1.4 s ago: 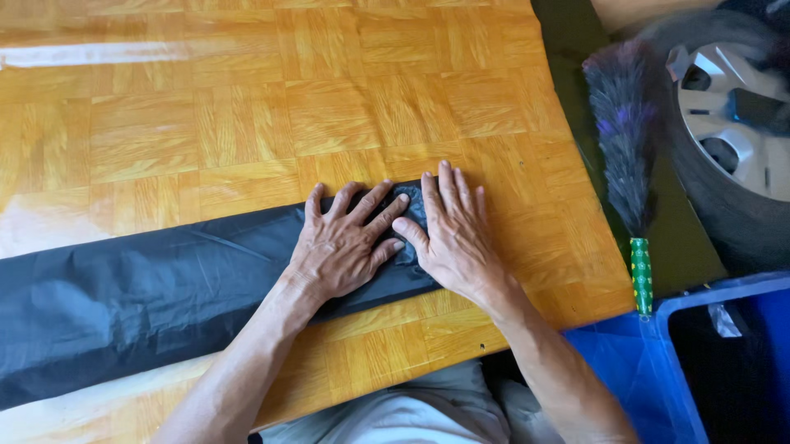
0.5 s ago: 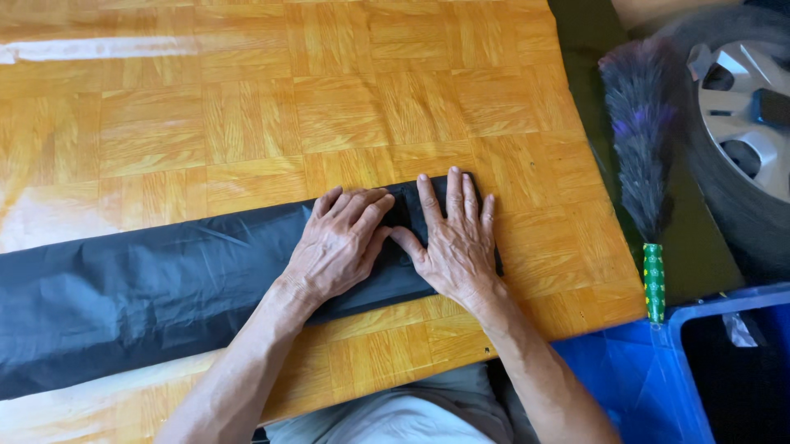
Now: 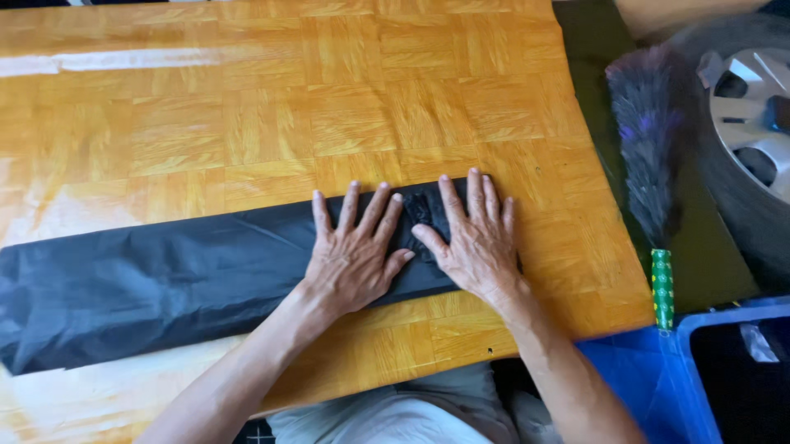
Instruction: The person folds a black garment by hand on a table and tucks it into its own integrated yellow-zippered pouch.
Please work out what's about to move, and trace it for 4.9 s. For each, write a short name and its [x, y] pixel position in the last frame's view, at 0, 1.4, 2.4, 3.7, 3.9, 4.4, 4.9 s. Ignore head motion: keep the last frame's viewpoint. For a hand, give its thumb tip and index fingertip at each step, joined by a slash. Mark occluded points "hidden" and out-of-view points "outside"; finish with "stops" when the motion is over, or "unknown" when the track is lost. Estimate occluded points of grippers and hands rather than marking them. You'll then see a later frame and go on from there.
black folded garment: [253, 269] [298, 250] [289, 247] [254, 250] [256, 253] [251, 255] [247, 255]
left hand: [410, 253]/[399, 200] [469, 235]/[485, 210] [464, 239]/[481, 209] [418, 248]/[415, 226] [413, 250]/[407, 228] [373, 297]/[372, 261] [364, 267]/[358, 229]
right hand: [417, 230]/[444, 177] [476, 233]/[503, 170] [486, 226]/[540, 211] [433, 279]/[424, 226] [434, 271]/[421, 228] [395, 279]/[379, 233] [462, 185]/[464, 168]

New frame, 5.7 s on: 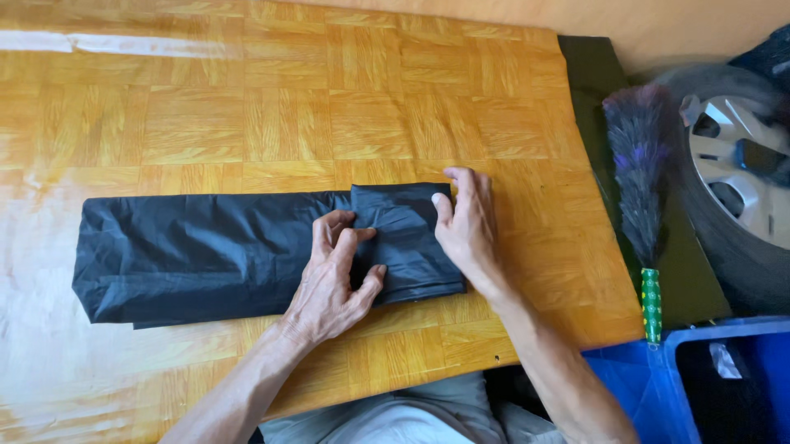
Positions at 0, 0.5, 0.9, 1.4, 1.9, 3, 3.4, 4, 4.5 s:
black folded garment: [272, 254] [269, 253] [268, 255] [271, 256] [270, 256] [317, 248] stops
left hand: [380, 269]/[372, 234] [367, 267]/[367, 226] [369, 269]/[369, 232] [370, 272]/[364, 234] [369, 269]/[365, 231] [400, 276]/[383, 219] stops
right hand: [438, 198]/[447, 173] [365, 242]/[366, 196] [370, 248]/[366, 200] [432, 186]/[440, 179] [374, 221]/[374, 182] [389, 229]/[392, 184] [405, 216]/[443, 179] [398, 219]/[425, 171] [390, 221]/[396, 182]

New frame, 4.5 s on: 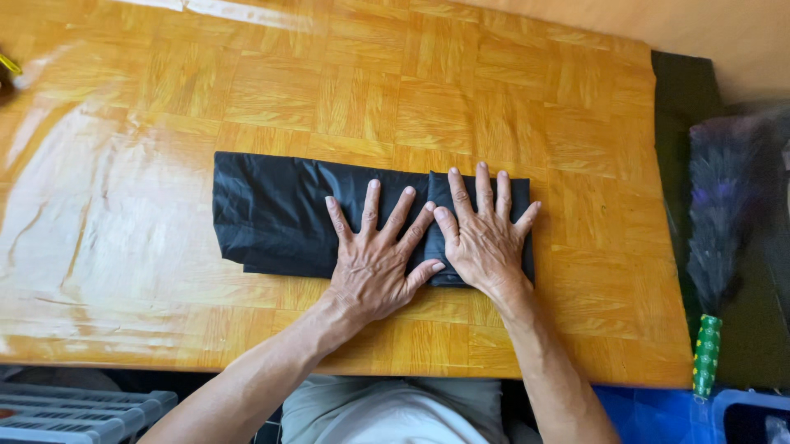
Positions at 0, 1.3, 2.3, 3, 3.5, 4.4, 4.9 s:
black folded garment: [364, 222] [390, 223] [382, 238] [390, 229] stops
black VISION pouch with yellow zipper: hidden outside [140, 51] [510, 118] [503, 115] stops
left hand: [442, 265]/[433, 207] [140, 147]/[109, 157] [217, 61]/[213, 56] [444, 161]/[454, 149] [440, 152]/[448, 148] [434, 161]/[446, 151] [444, 181]/[449, 156]
right hand: [439, 210]/[451, 173] [416, 235]/[452, 175] [415, 242]/[453, 189] [424, 235]/[469, 173] [422, 233]/[466, 171] stops

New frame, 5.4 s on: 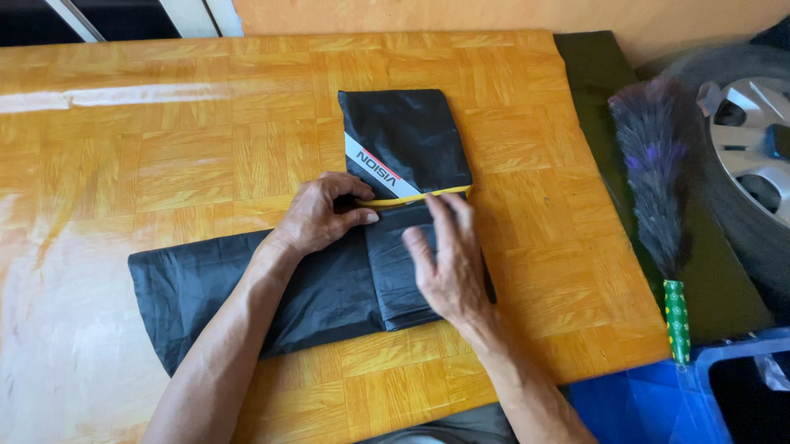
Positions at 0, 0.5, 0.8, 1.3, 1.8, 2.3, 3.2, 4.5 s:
left hand: [372, 217]/[373, 195] [372, 219]/[372, 197] [370, 218]/[373, 196] [369, 219]/[373, 197] [369, 216]/[373, 194] [371, 218]/[373, 193] [344, 199]/[370, 193] [356, 263]/[370, 225]
right hand: [410, 225]/[425, 190] [470, 187]/[467, 182] [456, 196]/[453, 187] [452, 202]/[464, 190] [375, 255]/[425, 205] [367, 265]/[419, 208] [359, 280]/[406, 210] [363, 292]/[393, 217]

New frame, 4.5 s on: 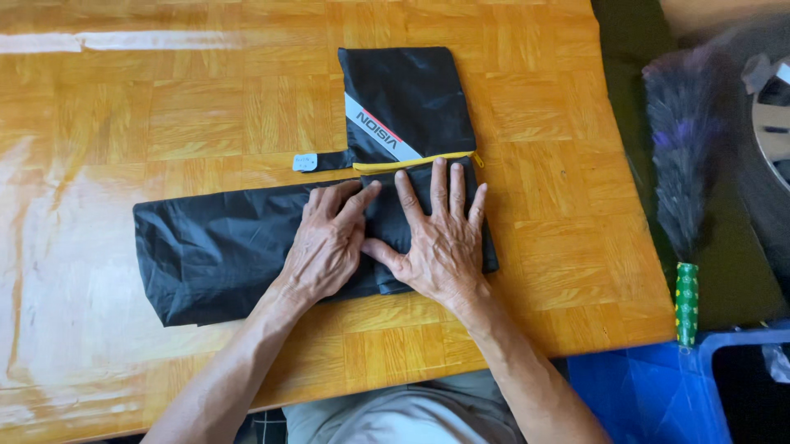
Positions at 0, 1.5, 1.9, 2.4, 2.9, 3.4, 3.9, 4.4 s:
left hand: [359, 221]/[375, 184] [379, 223]/[374, 189] [379, 225]/[373, 191] [376, 226]/[373, 189] [373, 232]/[372, 189] [378, 240]/[376, 184] [376, 243]/[374, 187] [379, 248]/[376, 194]
right hand: [364, 251]/[399, 176] [453, 165]/[461, 157] [440, 175]/[455, 163] [380, 222]/[435, 167] [380, 221]/[415, 167] [383, 226]/[413, 170] [379, 230]/[400, 172] [381, 224]/[399, 174]

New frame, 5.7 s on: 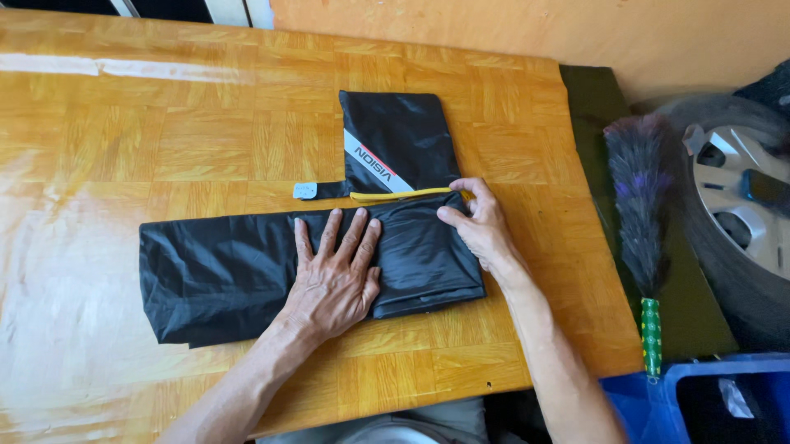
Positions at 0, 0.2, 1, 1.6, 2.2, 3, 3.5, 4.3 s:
left hand: [375, 272]/[378, 221] [376, 274]/[378, 222] [377, 281]/[365, 223] [389, 305]/[375, 233] stops
right hand: [443, 210]/[455, 183] [438, 213]/[448, 177] [372, 262]/[392, 204] [372, 258]/[394, 203] [373, 260]/[393, 206] [447, 193]/[450, 196] [447, 198]/[456, 195] [371, 244]/[419, 199]

